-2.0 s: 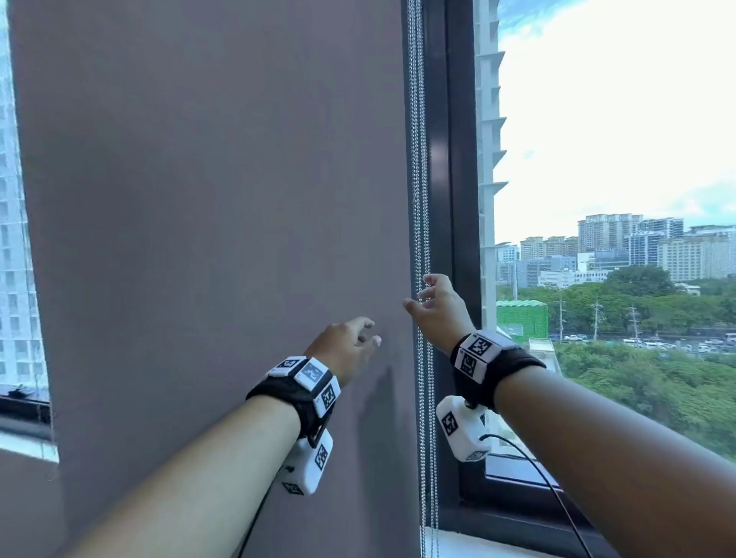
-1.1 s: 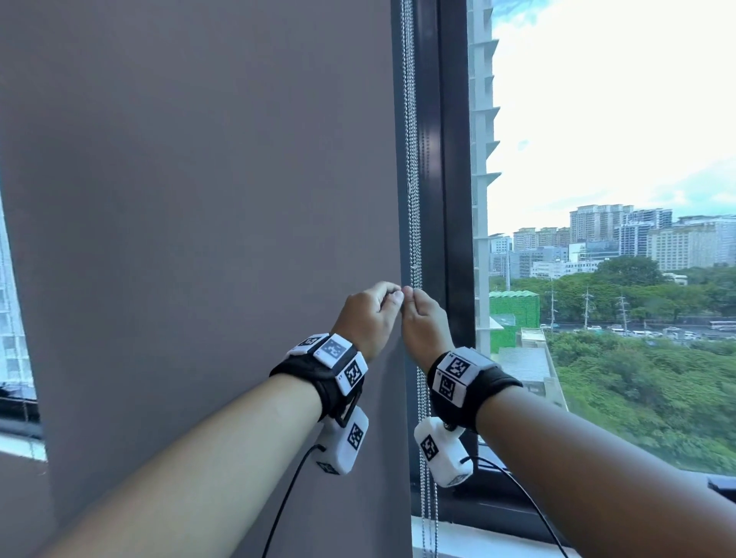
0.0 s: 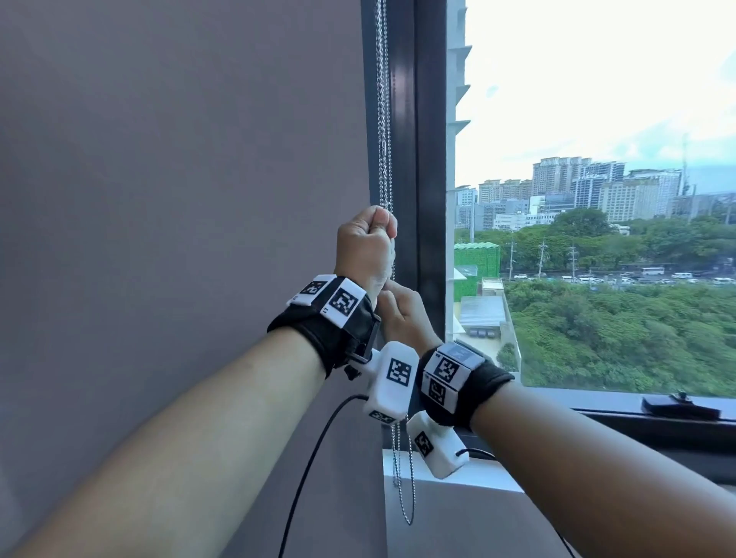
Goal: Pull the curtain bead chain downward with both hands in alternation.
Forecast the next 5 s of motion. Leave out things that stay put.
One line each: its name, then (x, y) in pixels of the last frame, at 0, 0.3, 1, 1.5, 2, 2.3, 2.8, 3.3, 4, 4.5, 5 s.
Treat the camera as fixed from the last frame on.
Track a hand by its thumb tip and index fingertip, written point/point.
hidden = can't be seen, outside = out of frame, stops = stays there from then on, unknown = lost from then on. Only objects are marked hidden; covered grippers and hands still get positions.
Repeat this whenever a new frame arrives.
metal bead chain: (388, 259) (383, 253) (379, 302) (388, 304) (387, 278) (388, 293) (387, 300) (381, 278) (384, 333) (388, 257) (391, 295)
gray roller blind: (190, 253) (189, 259) (195, 268) (194, 273) (197, 259) (201, 259) (200, 259) (187, 252) (196, 239) (197, 231) (201, 220)
left hand: (377, 221)/(388, 238) (374, 270)/(385, 289) (372, 328)/(383, 348) (369, 307)/(391, 321) (371, 222)/(395, 234) (377, 218)/(395, 241) (378, 226)/(390, 252) (376, 296)/(386, 313) (382, 356)/(394, 377) (362, 288)/(393, 305) (380, 213)/(406, 230)
right hand: (376, 293)/(369, 310) (393, 299)/(379, 305) (374, 200)/(380, 235) (381, 206)/(394, 242) (391, 287)/(402, 321) (384, 309)/(391, 348) (372, 331)/(375, 353) (395, 246)/(374, 242) (368, 239)/(383, 271) (378, 256)/(392, 293) (369, 328)/(387, 361)

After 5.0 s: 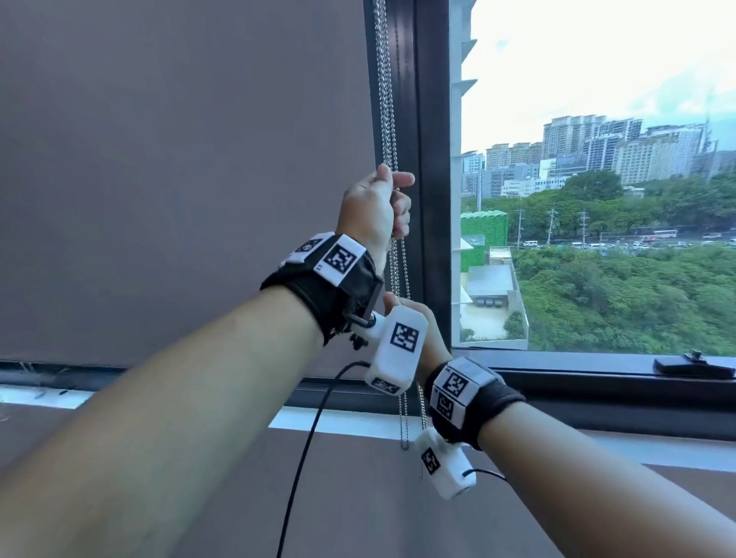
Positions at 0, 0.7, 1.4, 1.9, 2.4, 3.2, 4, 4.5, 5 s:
metal bead chain: (394, 259) (387, 221) (388, 296) (389, 238) (397, 250) (374, 250) (380, 266) (381, 265) (384, 247)
gray roller blind: (190, 184) (193, 175) (167, 170) (159, 160) (179, 158) (185, 149) (165, 129) (162, 102) (161, 78)
left hand: (381, 170)/(409, 187) (377, 231)/(388, 249) (388, 319)/(401, 330) (383, 288)/(401, 300) (384, 168)/(420, 182) (369, 260)/(383, 280) (377, 297)/(388, 304) (377, 281)/(393, 299) (365, 175)/(401, 195)
right hand: (373, 293)/(392, 327) (391, 289)/(382, 289) (370, 199)/(385, 228) (385, 239)/(394, 278) (379, 270)/(390, 309) (392, 338)/(374, 329) (359, 155)/(364, 190) (365, 202)/(381, 240) (373, 258)/(384, 293)

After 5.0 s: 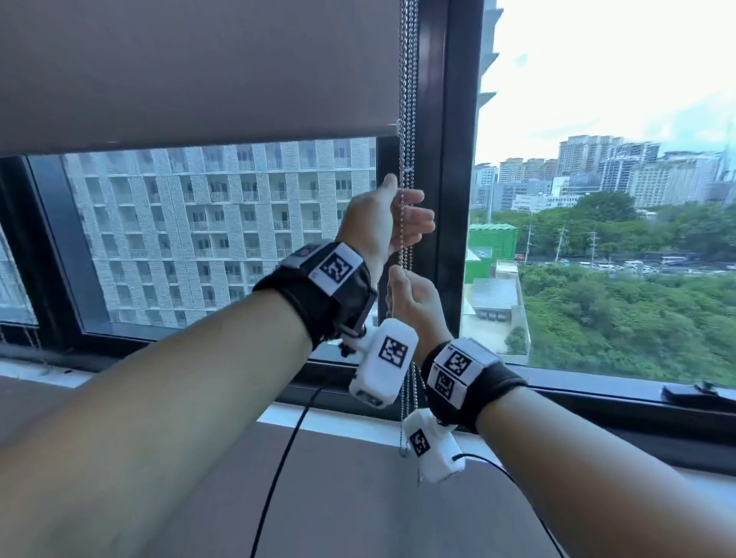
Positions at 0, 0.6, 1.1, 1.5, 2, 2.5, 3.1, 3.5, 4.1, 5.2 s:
metal bead chain: (403, 253) (404, 263) (396, 226) (395, 240) (398, 271) (405, 230) (408, 274) (395, 223) (390, 266) (406, 259)
gray roller blind: (201, 72) (202, 64) (184, 45) (181, 23) (173, 10) outside hidden hidden hidden hidden
left hand: (390, 181)/(423, 203) (396, 187)/(412, 200) (389, 209)/(402, 219) (392, 269)/(402, 281) (394, 294)/(406, 302) (374, 229)/(399, 235) (400, 220)/(416, 231) (394, 240)/(408, 252) (389, 286)/(398, 303) (381, 177)/(425, 207)
right hand: (391, 263)/(399, 299) (380, 288)/(396, 312) (412, 256)/(393, 254) (401, 164)/(384, 181) (393, 172)/(384, 198) (401, 232)/(380, 255) (391, 294)/(394, 327) (402, 294)/(387, 279) (389, 186)/(374, 207) (400, 288)/(399, 307)

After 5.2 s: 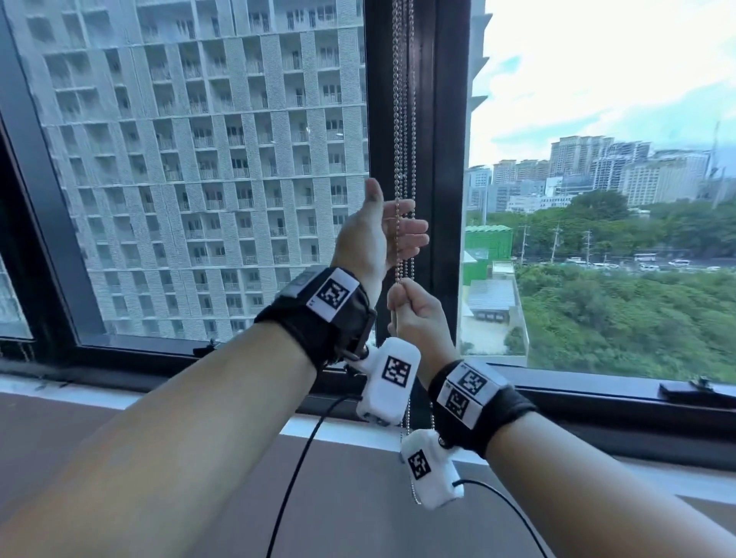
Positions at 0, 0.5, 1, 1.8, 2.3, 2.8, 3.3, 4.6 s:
metal bead chain: (399, 265) (400, 259) (387, 256) (386, 250) (399, 249) (396, 280) (388, 265) (393, 265)
left hand: (372, 185)/(416, 213) (396, 235)/(409, 247) (387, 282)/(399, 288) (374, 296)/(404, 313) (387, 210)/(415, 222) (391, 236)/(404, 246) (390, 291)/(400, 302) (382, 234)/(405, 241)
right hand: (394, 293)/(394, 313) (391, 306)/(392, 330) (402, 258)/(382, 237) (381, 230)/(378, 249) (393, 270)/(379, 280) (391, 304)/(387, 318) (403, 253)/(385, 251) (394, 294)/(383, 307)

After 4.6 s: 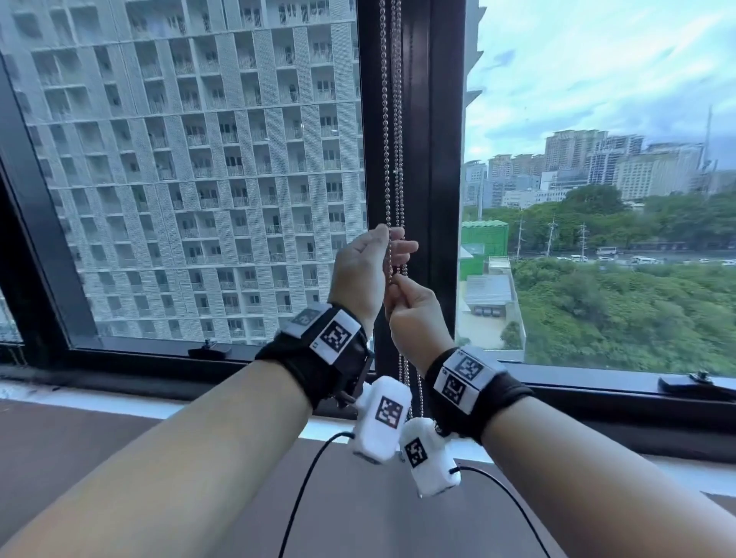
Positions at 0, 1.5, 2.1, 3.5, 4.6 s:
metal bead chain: (390, 262) (398, 287) (394, 231) (400, 280) (403, 248)
left hand: (378, 231)/(402, 237) (392, 324)/(404, 331) (378, 270)/(402, 294) (394, 323)/(407, 329) (383, 184)/(424, 208)
right hand: (391, 292)/(380, 306) (383, 208)/(376, 236) (390, 247)/(382, 264) (403, 217)/(377, 232) (397, 265)/(407, 305)

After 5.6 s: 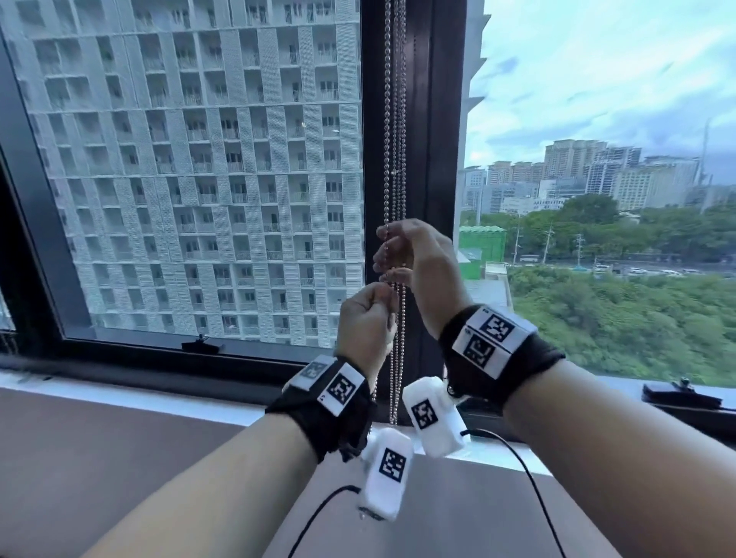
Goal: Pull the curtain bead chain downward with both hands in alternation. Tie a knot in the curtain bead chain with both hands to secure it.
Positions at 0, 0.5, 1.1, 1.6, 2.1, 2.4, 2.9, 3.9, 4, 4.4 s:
metal bead chain: (390, 270) (388, 264) (384, 237) (394, 229) (387, 227) (379, 208) (367, 204) (366, 169) (365, 167) (360, 156)
left hand: (390, 299)/(398, 311) (396, 297)/(401, 315) (383, 278)/(397, 289) (401, 268)/(412, 270) (391, 274)/(387, 293) (384, 278)/(373, 303) (352, 223)/(365, 224) (358, 184)/(356, 172) (362, 188)/(355, 170) (351, 158)/(347, 182)
right hand: (407, 229)/(381, 239) (387, 199)/(395, 229) (377, 209)/(362, 218) (383, 203)/(370, 210) (386, 204)/(377, 204) (374, 206)/(366, 205) (361, 216)/(346, 228) (366, 137)/(348, 146) (357, 128)/(345, 142) (352, 134)/(346, 145)

